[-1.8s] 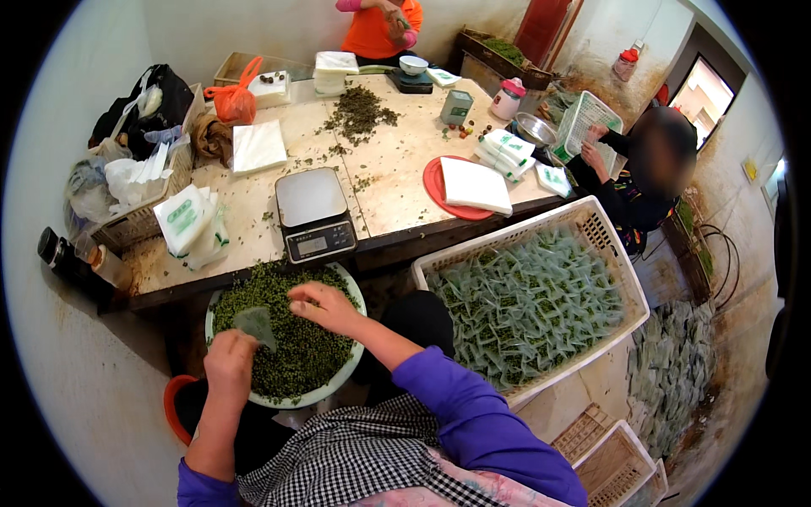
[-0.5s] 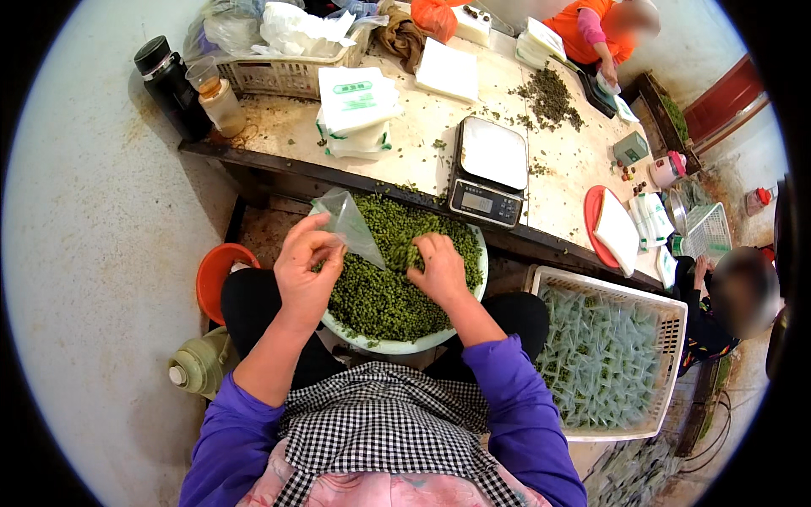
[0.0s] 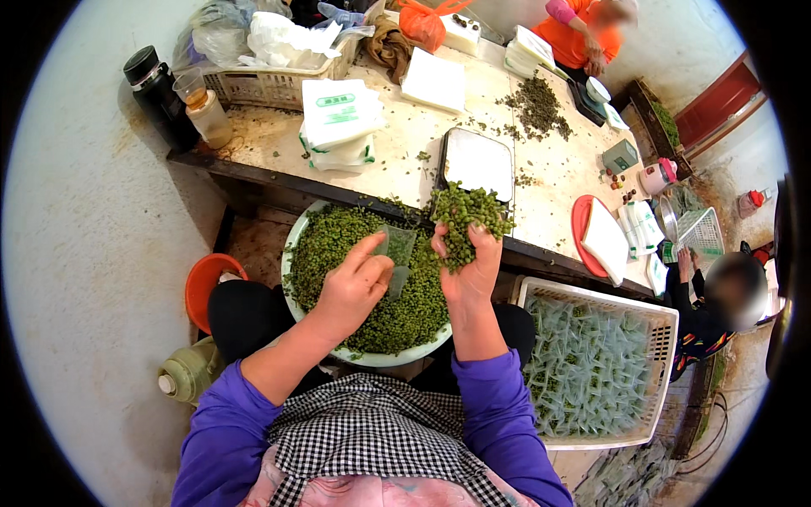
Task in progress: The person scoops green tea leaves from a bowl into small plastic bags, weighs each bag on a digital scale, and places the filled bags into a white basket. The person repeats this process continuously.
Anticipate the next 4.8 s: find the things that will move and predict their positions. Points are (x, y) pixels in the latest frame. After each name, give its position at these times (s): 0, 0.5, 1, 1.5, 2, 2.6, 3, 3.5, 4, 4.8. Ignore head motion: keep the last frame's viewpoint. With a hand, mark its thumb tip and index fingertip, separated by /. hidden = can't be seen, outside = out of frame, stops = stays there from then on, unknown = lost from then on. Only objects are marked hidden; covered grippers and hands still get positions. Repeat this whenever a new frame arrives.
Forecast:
small clear plastic bag: (397, 253) (396, 265) (396, 263) (394, 269) (393, 269) (393, 277) (388, 275) (395, 268) (392, 276) (475, 162)
handful of green tea leaves: (466, 218) (426, 241) (403, 254) (397, 263) (395, 262) (393, 272) hidden hidden hidden hidden
left hand: (384, 274)/(385, 265) (386, 285)/(386, 278) (385, 285)/(381, 284) (387, 294)/(384, 286) (380, 299)/(376, 299) (366, 289)/(364, 290) (370, 296)/(368, 291) (390, 305)/(388, 305) (391, 316)/(392, 314) (387, 260)/(390, 247)
right hand: (475, 226)/(475, 209) (420, 248)/(441, 208) (394, 275)/(415, 232) (410, 278)/(417, 243) (405, 273)/(424, 245) (422, 266)/(422, 257) (404, 276)/(406, 258) (407, 285)/(416, 273) (407, 280)/(414, 271) (478, 223)/(479, 217)

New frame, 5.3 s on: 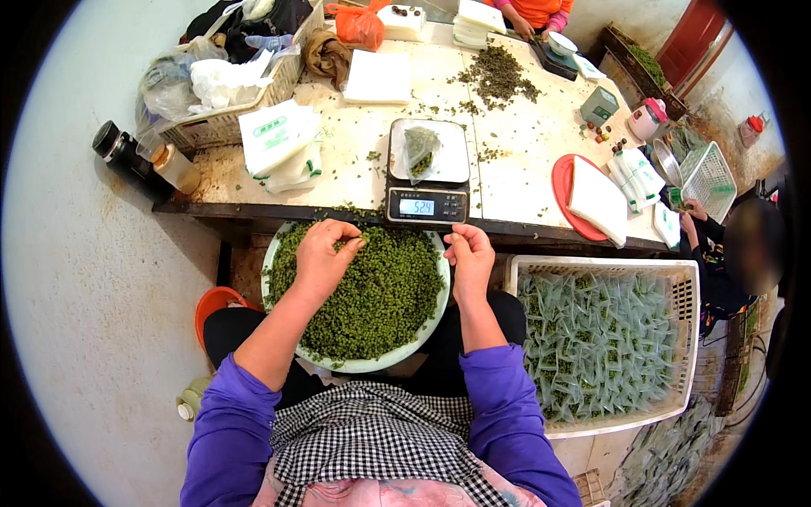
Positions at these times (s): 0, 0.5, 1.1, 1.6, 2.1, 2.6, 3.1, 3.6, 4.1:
small clear plastic bag: (417, 150) (417, 150) (410, 167) (369, 310) (387, 318) (560, 279) (663, 333) hidden hidden
left hand: (359, 243)/(353, 237) (371, 255)/(370, 243) (373, 247)/(359, 211) (371, 317)/(370, 281) (376, 314)/(389, 295) (465, 298)/(490, 263) (432, 257)/(445, 240) (328, 194)/(329, 181) (275, 166)/(269, 165)
right hand: (454, 233)/(454, 227) (429, 206)/(445, 191) (433, 175)/(433, 164) (385, 345)/(392, 318) (388, 351)/(390, 321) (564, 296)/(564, 294) (667, 328)/(665, 328) (659, 250)/(661, 246) (349, 172)/(359, 147)

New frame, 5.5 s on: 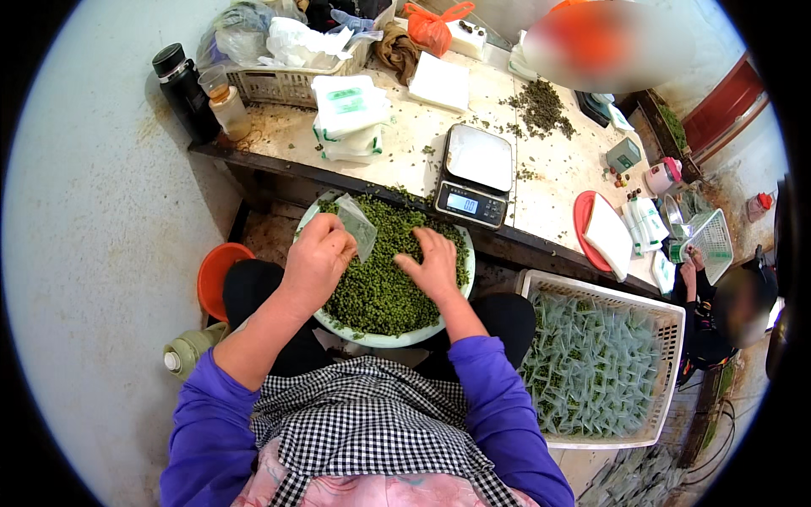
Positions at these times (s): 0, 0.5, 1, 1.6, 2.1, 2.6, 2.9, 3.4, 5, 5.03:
small clear plastic bag: (355, 226) (376, 231) (406, 231) (412, 233) (409, 232) (415, 236) (419, 243) (469, 149) stops
handful of green tea leaves: hidden (419, 253) (475, 202) (423, 207) (412, 232) hidden hidden hidden hidden hidden
left hand: (349, 253)/(349, 246) (360, 245)/(357, 240) (392, 251)/(390, 241) (399, 256)/(397, 246) (396, 260)/(395, 252) (403, 263)/(407, 255) (388, 246)/(394, 231) (376, 234)/(379, 228) (462, 178)/(464, 164) (464, 179)/(467, 163)
right hand: (401, 257)/(420, 230) (415, 258)/(419, 240) (477, 186)/(486, 175) (438, 209)/(461, 178) (415, 237)/(425, 208) (428, 244)/(432, 221) (435, 235)/(436, 225) (477, 182)/(482, 175) (453, 238)/(451, 233) (453, 238)/(451, 233)

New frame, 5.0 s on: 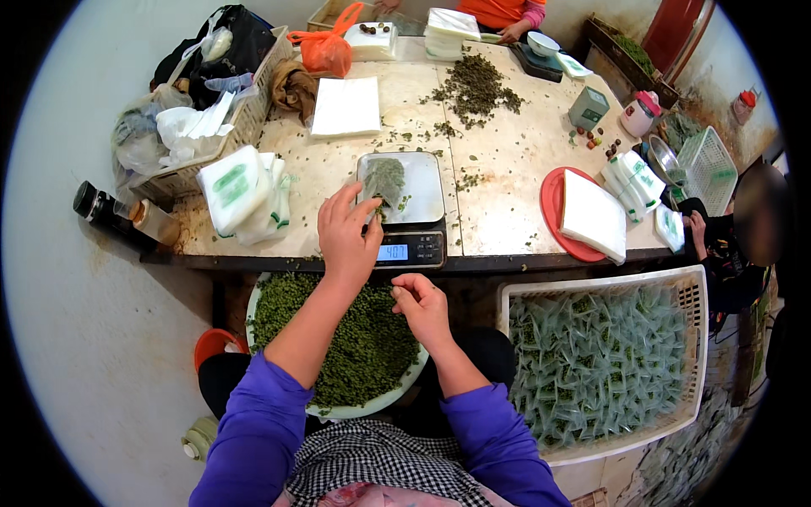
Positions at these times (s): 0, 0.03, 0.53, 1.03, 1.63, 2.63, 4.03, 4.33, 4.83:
left hand: (382, 221)/(379, 205) (384, 222)/(380, 204) (380, 218)/(380, 211) (356, 264)/(355, 252) (364, 283)/(360, 280) (360, 300)/(358, 289) (401, 214)/(400, 198) (374, 239)/(371, 231) (357, 265)/(350, 254)
right hand: (395, 289)/(393, 282) (394, 289)/(392, 282) (385, 293)/(382, 288) (407, 280)/(404, 275) (408, 279)/(406, 274) (379, 300)/(380, 294) (374, 306)/(377, 295) (374, 306)/(378, 295) (423, 270)/(428, 267)

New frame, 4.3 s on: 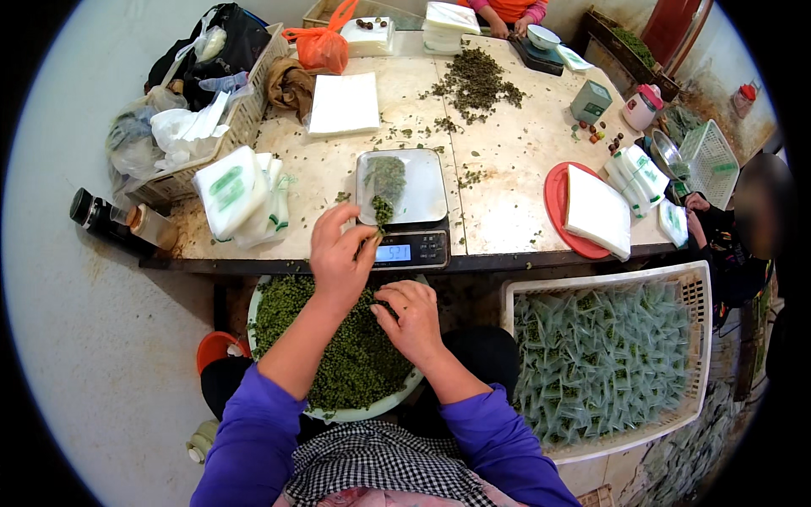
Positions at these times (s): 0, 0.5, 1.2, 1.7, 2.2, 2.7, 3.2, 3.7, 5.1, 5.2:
small clear plastic bag: (384, 180) (384, 180) (384, 177) (372, 237) (348, 348) (340, 350) (374, 386) (391, 372) (381, 191) (381, 191)
left hand: (374, 241)/(371, 232) (358, 267)/(350, 256) (362, 253)/(352, 242) (353, 291)/(325, 249) (366, 371)/(350, 347) (365, 358)/(337, 330) (378, 386)/(366, 359) (390, 376)/(382, 354) (362, 316)/(357, 310) (365, 319)/(360, 314)
right hand: (376, 308)/(380, 298) (425, 270)/(430, 268) (394, 194)/(406, 178) (394, 224)/(396, 224) (382, 231)/(395, 227) (356, 335)/(355, 315) (387, 424)/(385, 389) (414, 396)/(412, 378) (377, 319)/(372, 302) (373, 323)/(368, 306)

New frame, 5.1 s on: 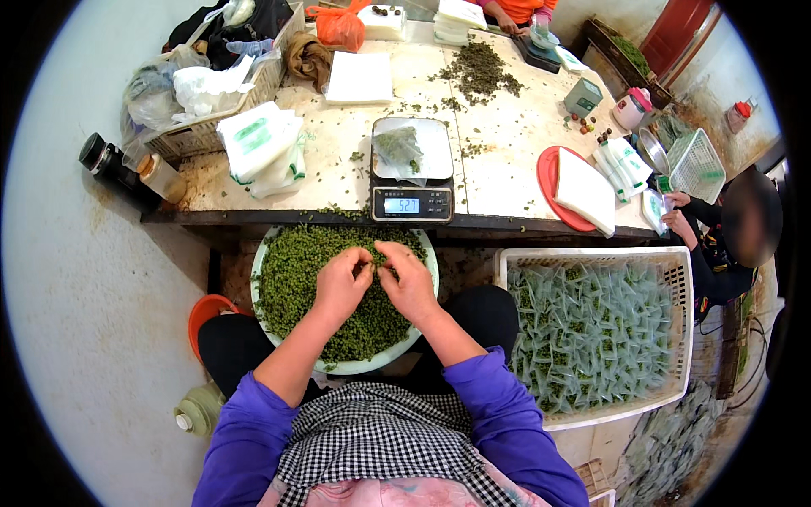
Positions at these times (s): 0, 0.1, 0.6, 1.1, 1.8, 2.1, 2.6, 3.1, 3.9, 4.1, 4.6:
small clear plastic bag: (399, 150) (399, 150) (399, 150) (425, 153) (671, 268) (656, 291) hidden hidden hidden hidden hidden
small clear plastic bag: hidden hidden hidden hidden hidden hidden hidden (254, 132) (259, 128) (292, 171) (237, 245)
left hand: (368, 266)/(364, 260) (372, 269)/(367, 265) (366, 269)/(362, 254) (356, 262)/(357, 254) (407, 238)/(410, 232) (415, 244)/(419, 236) (419, 246)/(423, 239) (265, 172)/(260, 156) (271, 161)/(258, 163) (285, 199)/(282, 188) (236, 276)/(233, 269)
right hand: (384, 268)/(381, 251) (380, 272)/(376, 256) (422, 182)/(424, 156) (446, 159)/(447, 153) (680, 272)/(678, 270) (660, 292)/(659, 291) (652, 298)/(654, 296) (629, 209)/(630, 200) (280, 146)/(290, 134) (294, 168)/(301, 166) (296, 259)/(295, 233)

